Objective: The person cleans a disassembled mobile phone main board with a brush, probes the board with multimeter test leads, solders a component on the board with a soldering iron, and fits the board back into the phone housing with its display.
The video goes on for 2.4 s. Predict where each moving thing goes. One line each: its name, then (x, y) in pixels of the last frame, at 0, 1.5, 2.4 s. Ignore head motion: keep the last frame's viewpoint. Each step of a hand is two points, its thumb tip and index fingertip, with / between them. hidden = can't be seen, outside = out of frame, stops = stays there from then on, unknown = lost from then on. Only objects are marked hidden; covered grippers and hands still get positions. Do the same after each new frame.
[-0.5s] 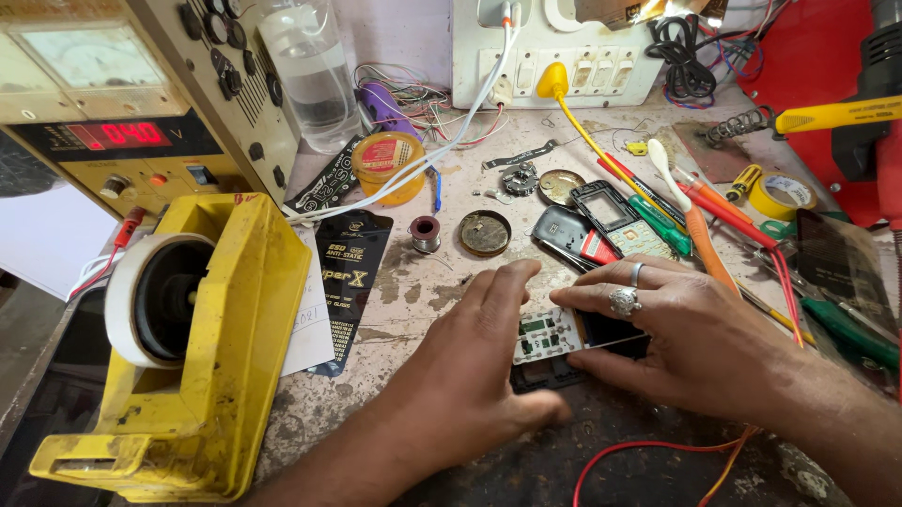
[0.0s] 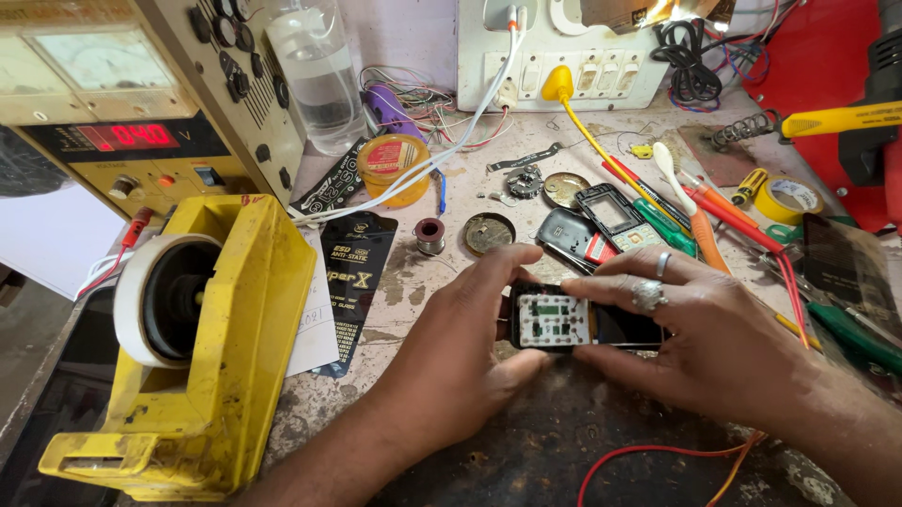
white phone main board with display: (585, 323) (612, 308) (601, 317)
black phone housing: (567, 321) (594, 301) (587, 312)
left hand: (542, 360)/(534, 247) (559, 322)/(564, 244) (561, 326)/(562, 261)
right hand: (589, 363)/(568, 284) (602, 344)/(604, 270) (592, 351)/(581, 280)

